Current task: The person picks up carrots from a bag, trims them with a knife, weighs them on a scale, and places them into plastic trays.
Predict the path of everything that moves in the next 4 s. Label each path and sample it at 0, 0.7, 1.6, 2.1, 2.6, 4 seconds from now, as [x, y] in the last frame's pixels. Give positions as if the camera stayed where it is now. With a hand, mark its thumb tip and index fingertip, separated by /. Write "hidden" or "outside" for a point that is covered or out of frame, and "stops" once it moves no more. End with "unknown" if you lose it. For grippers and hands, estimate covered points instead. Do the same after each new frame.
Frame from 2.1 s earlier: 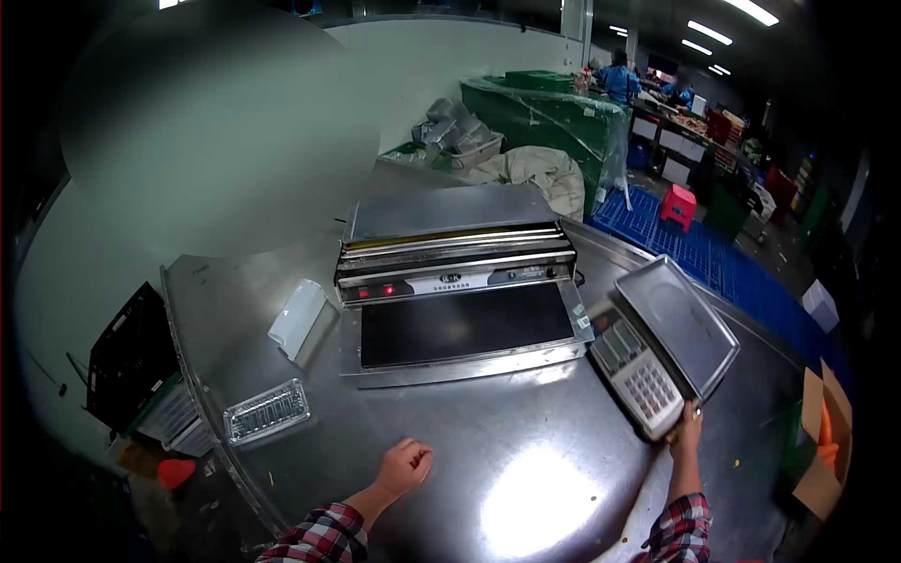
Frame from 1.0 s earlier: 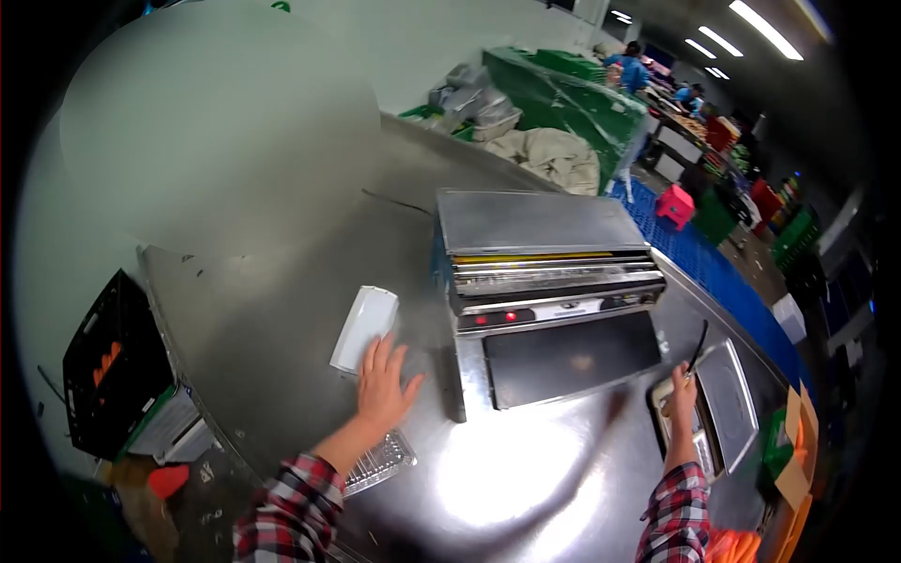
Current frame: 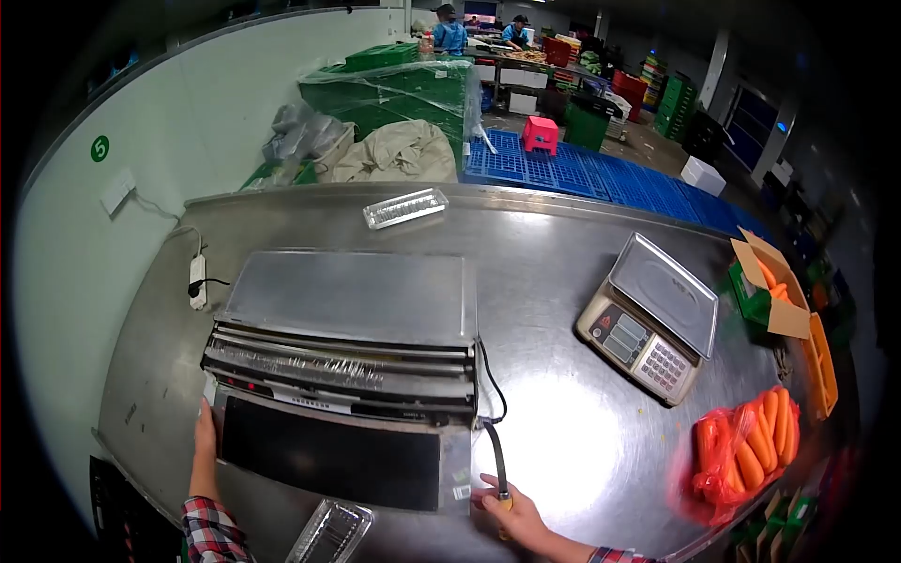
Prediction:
metal film wrapping machine: [345, 377] [360, 380] [333, 347] [335, 270] stops
curved knife with wooden handle: [501, 476] [447, 204] [461, 239] [495, 303] [562, 343] [605, 400]
clear plastic tray stack: [329, 535] [329, 535] [329, 535] [329, 535] [311, 372] [525, 334]
clear plastic tray: [405, 208] [376, 222] [416, 218] [470, 271] [494, 331] hidden
left hand: [203, 398]/[213, 407] [197, 428]/[212, 434] [189, 380]/[198, 386] [242, 346]/[242, 349] [283, 380]/[282, 378] [481, 356]/[468, 343]
right hand: [484, 497]/[484, 479] [455, 209]/[473, 202] [467, 241]/[476, 239] [501, 305]/[509, 306] [547, 373]/[559, 372] [594, 421]/[600, 417]

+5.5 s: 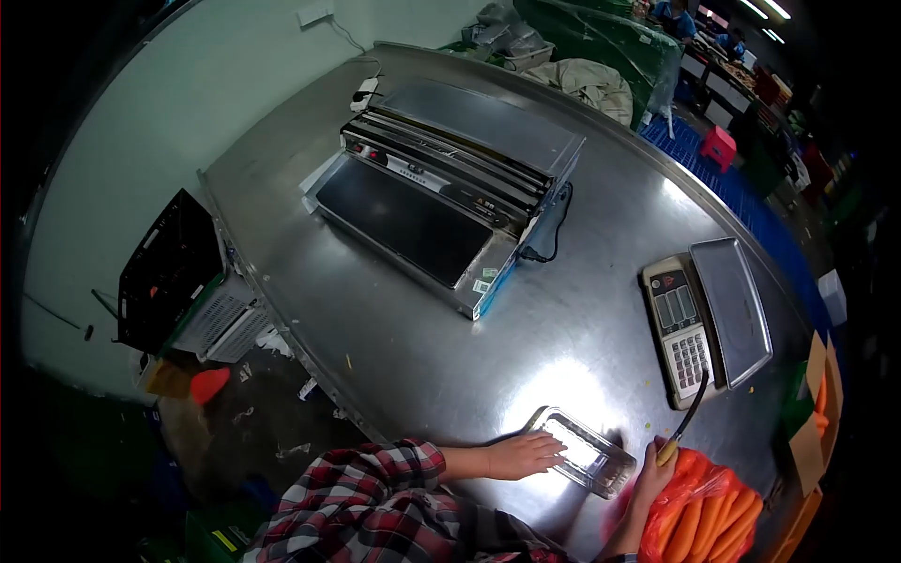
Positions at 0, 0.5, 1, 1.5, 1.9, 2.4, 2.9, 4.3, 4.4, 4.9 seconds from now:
metal film wrapping machine: [443, 190] [452, 196] [406, 229] [387, 243] stops
curved knife with wooden handle: [686, 419] [549, 300] [481, 325] [525, 434] [615, 537] [643, 562] outside outside outside hidden
clear plastic tray stack: [580, 450] [585, 456] [585, 456] [585, 456] [593, 452] [582, 436] [619, 379] stops
left hand: [538, 464]/[554, 451] [319, 181]/[318, 181] [273, 208]/[287, 224] [277, 210]/[292, 196] [549, 459]/[571, 452] [545, 442]/[546, 439] [531, 482]/[550, 475] outside outside outside
right hand: [652, 444]/[659, 438] [510, 317]/[531, 310] [441, 344]/[457, 344] [498, 457]/[504, 449] [585, 545]/[588, 542] outside outside outside outside unknown

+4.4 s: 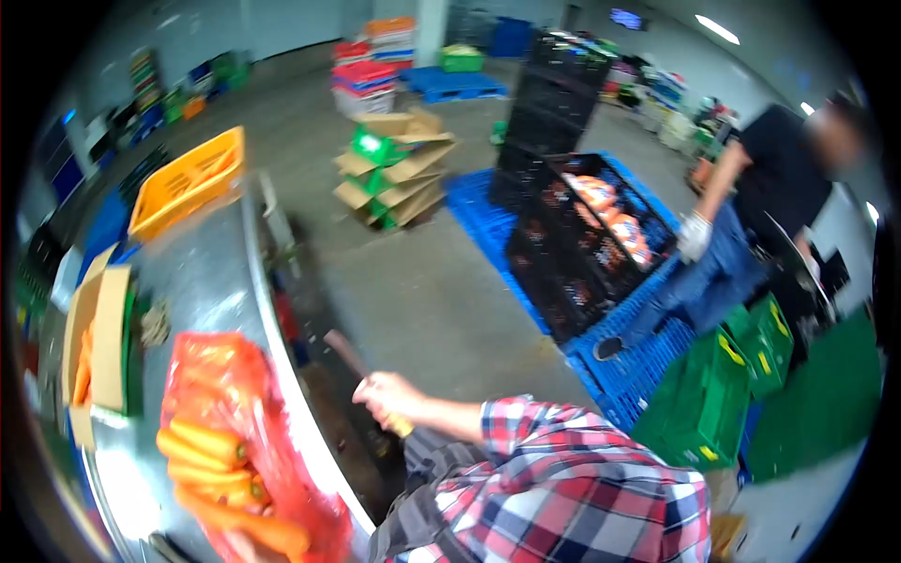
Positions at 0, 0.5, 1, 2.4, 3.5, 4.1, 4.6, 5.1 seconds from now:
curved knife with wooden handle: [360, 372] [233, 316] [229, 286] [168, 382] [251, 561] outside outside [266, 540]
orange carrot: [246, 522] [227, 369] [208, 340] [169, 443] outside outside outside outside
left hand: [243, 511]/[225, 490] [235, 369]/[212, 363] [209, 330]/[189, 326] [154, 432]/[148, 423] outside outside outside unknown
right hand: [354, 395]/[358, 398] [235, 323]/[216, 315] [231, 293]/[227, 290] [193, 405]/[173, 402] outside outside outside [287, 556]/[286, 552]

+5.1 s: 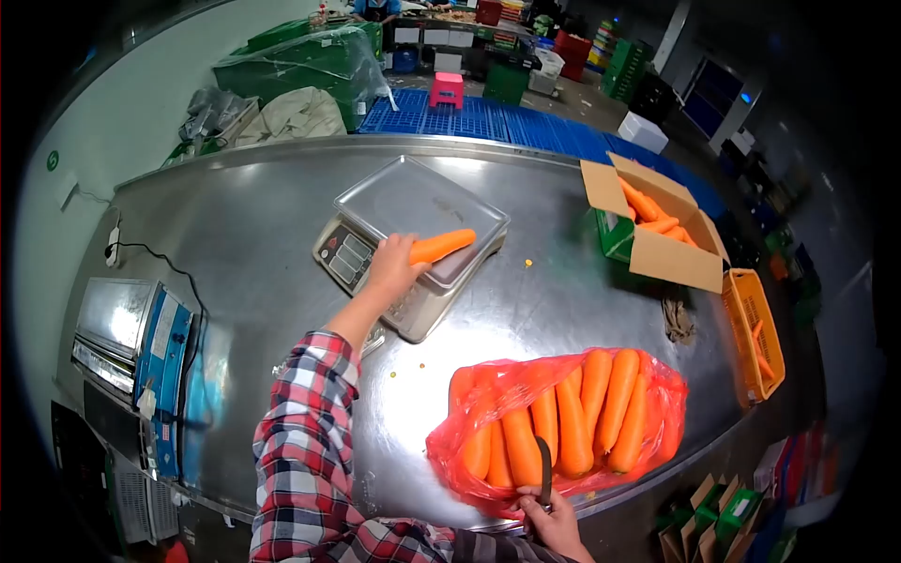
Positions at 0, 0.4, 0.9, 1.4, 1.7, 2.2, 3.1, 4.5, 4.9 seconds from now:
curved knife with wooden handle: [545, 481] [535, 467] [526, 441] [533, 456] [564, 461] [516, 481] [640, 467] [623, 493] [481, 504]
orange carrot: [434, 248] [428, 253] [428, 253] [440, 247] [371, 349] [335, 510] [314, 510] stops
orange carrot: hidden hidden hidden hidden hidden hidden [578, 426] [563, 485] [434, 513]
left hand: [423, 263]/[411, 232] [301, 252]/[298, 251] [321, 228]/[326, 233] [436, 253]/[427, 240] [341, 375]/[350, 337] [319, 508]/[321, 487] [564, 440]/[559, 407] [558, 502]/[545, 458] [447, 545]/[430, 493]
right hand: [524, 499]/[519, 491] [512, 486]/[509, 477] [497, 459]/[499, 451] [507, 471]/[506, 465] [527, 484]/[524, 480] [502, 506]/[498, 497] [622, 483]/[615, 473] [619, 497]/[591, 513] [497, 520]/[490, 498]

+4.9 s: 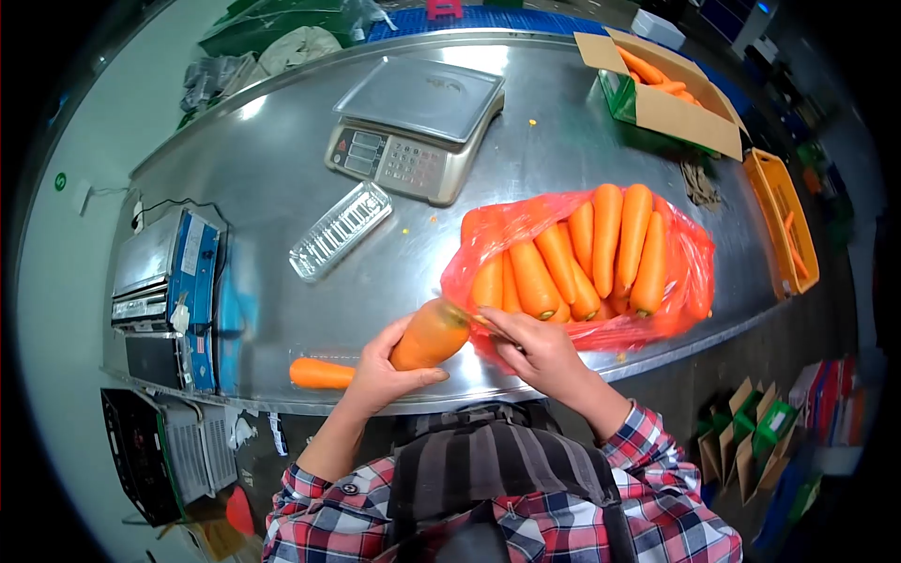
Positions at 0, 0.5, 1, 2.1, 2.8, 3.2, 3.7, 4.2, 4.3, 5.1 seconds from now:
curved knife with wooden handle: [479, 321] [470, 318] [470, 332] [413, 333] [447, 377] [531, 387] [610, 402] [638, 396] [646, 391] [644, 376]
clear plastic tray: [327, 367] [327, 367] [327, 367] [247, 349] hidden hidden hidden hidden hidden hidden
clear plastic tray: hidden hidden hidden hidden hidden [399, 324] [384, 353] stops
orange carrot: [324, 374] [324, 374] [324, 374] [247, 358] hidden hidden hidden hidden hidden hidden
orange carrot: [429, 336] [338, 338] [345, 359] [249, 335] [260, 338] [269, 340] stops
orange carrot: hidden hidden hidden hidden hidden hidden hidden [643, 276] [639, 308] [595, 377]
left hand: [444, 375]/[427, 318] [335, 366]/[347, 325] [314, 335]/[318, 309] [235, 385]/[223, 365] [317, 270]/[314, 271] [354, 338]/[348, 321] [630, 214]/[658, 212] [590, 245]/[614, 229] [565, 298]/[601, 265] [515, 386]/[554, 340]
right hand: [499, 345]/[487, 312] [459, 339]/[460, 327] [456, 356]/[455, 348] [409, 359]/[409, 353] [438, 394]/[441, 384] [513, 402]/[513, 392] [593, 412]/[587, 407] [620, 404]/[615, 395] [629, 399]/[631, 383] [627, 385]/[617, 366]

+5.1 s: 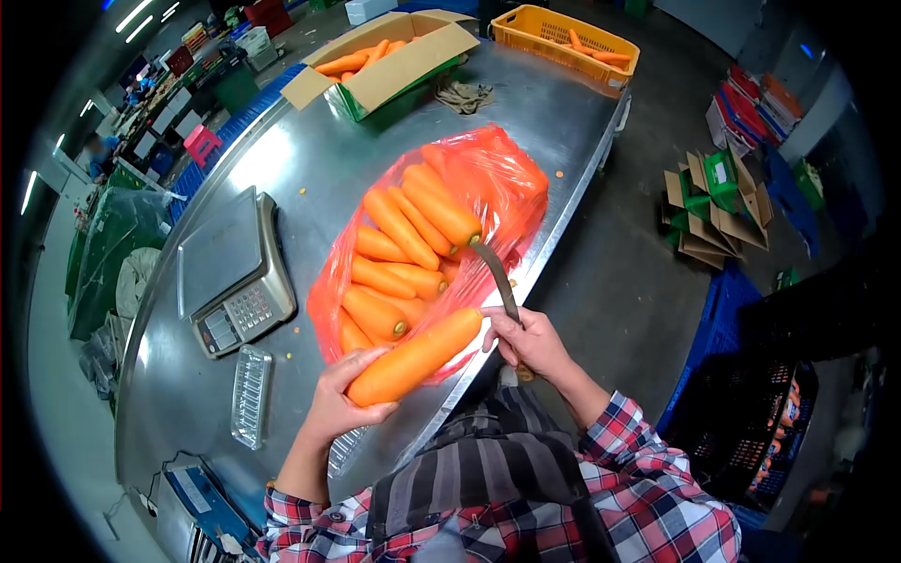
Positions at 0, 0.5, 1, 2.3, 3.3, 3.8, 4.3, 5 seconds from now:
curved knife with wooden handle: [505, 296] [476, 326] [390, 384] [484, 312] [454, 305] [433, 341] [442, 320] [390, 374]
orange carrot: [415, 358] [358, 378] [365, 411] [322, 436] stops
orange carrot: hidden hidden hidden [349, 345] [372, 361] [399, 392] [339, 368] [357, 383]
left hand: [395, 406]/[387, 352] [344, 414]/[334, 347] [400, 428]/[369, 380] [345, 366]/[344, 354] [381, 366]/[377, 332] [416, 403]/[405, 369] [317, 359]/[338, 341] [322, 375]/[342, 353]
right hand: [494, 319]/[479, 310] [462, 331]/[443, 348] [426, 386]/[393, 356] [480, 337]/[476, 332] [454, 337]/[442, 318] [443, 351]/[420, 331] [444, 349]/[436, 331] [423, 363]/[394, 335]

